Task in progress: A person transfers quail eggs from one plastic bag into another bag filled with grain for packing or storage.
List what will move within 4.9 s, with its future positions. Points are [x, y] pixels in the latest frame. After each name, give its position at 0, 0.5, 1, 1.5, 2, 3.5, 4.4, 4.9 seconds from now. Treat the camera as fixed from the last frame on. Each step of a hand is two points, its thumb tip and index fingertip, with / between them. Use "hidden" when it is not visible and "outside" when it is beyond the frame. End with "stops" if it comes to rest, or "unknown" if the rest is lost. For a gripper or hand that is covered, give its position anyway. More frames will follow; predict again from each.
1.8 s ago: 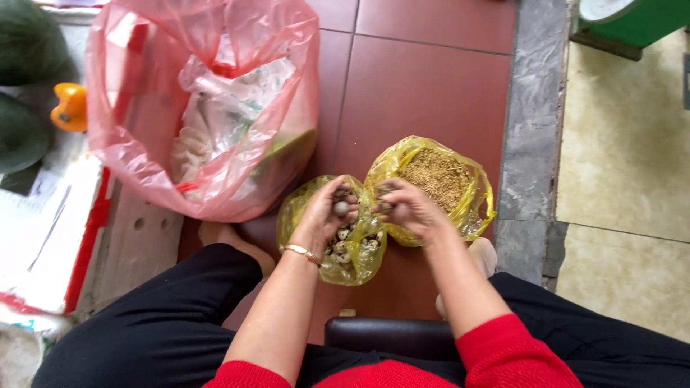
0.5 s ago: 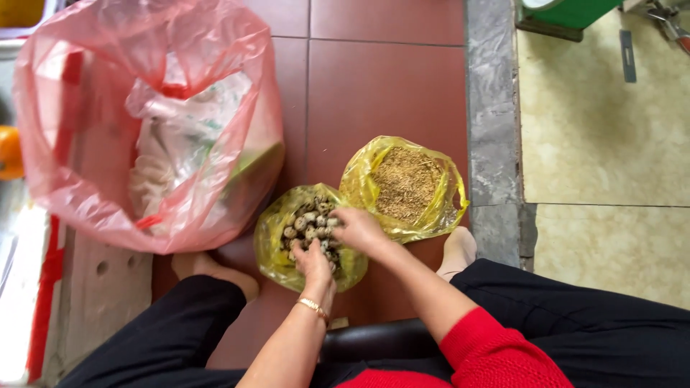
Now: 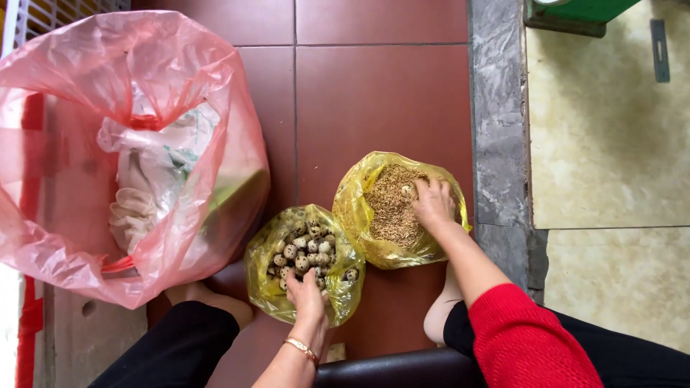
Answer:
left hand: [310, 271]/[291, 269] [318, 269]/[296, 270] [323, 267]/[296, 269] [393, 243]/[397, 221] [362, 187]/[357, 185] [381, 168]/[379, 173] [389, 166]/[383, 171] [382, 198]/[378, 197]
right hand: [420, 204]/[412, 184] [378, 205]/[373, 195] [414, 189]/[396, 175] [385, 174]/[383, 152] [384, 174]/[363, 168] [400, 172]/[394, 166] [398, 190]/[391, 183] [403, 176]/[406, 175]

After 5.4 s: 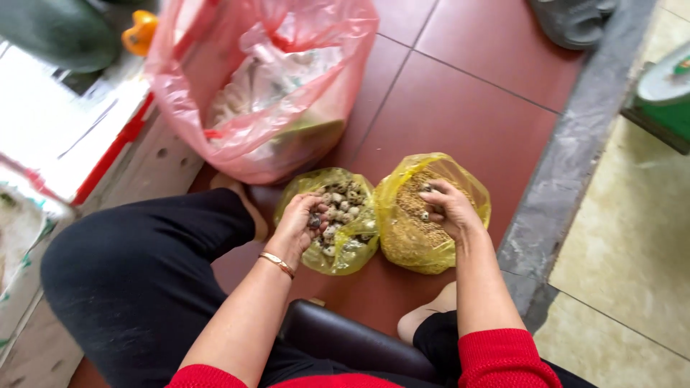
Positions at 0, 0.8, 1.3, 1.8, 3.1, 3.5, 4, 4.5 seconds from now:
handful of quail eggs: [431, 198] [332, 202] hidden hidden hidden hidden hidden hidden
left hand: [321, 199]/[318, 197] [313, 213]/[306, 217] [309, 204]/[301, 215] [314, 212]/[303, 221] [409, 209]/[417, 205] [388, 193]/[394, 169] [393, 162]/[388, 160] [392, 152]/[388, 152]
right hand: [420, 197]/[427, 184] [335, 227]/[323, 210] [328, 222]/[321, 194] [421, 219]/[423, 214] [416, 197]/[403, 193] [414, 200]/[420, 184] [417, 182]/[414, 184] [394, 191]/[404, 198]

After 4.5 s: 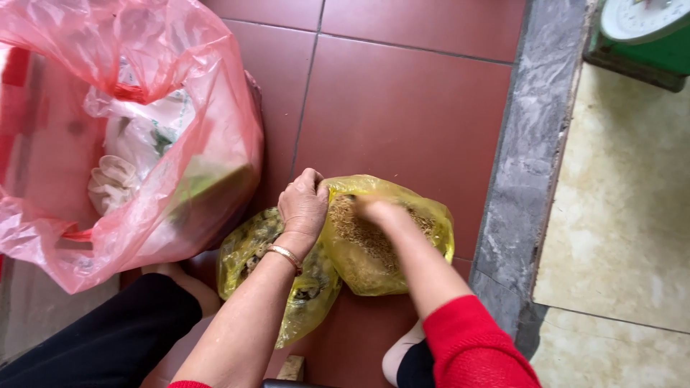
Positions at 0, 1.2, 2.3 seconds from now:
left hand: [324, 184]/[321, 185] [370, 230]/[374, 212] [360, 208]/[349, 212]
right hand: [351, 211]/[366, 212] [401, 197]/[400, 201] [402, 210]/[395, 199]

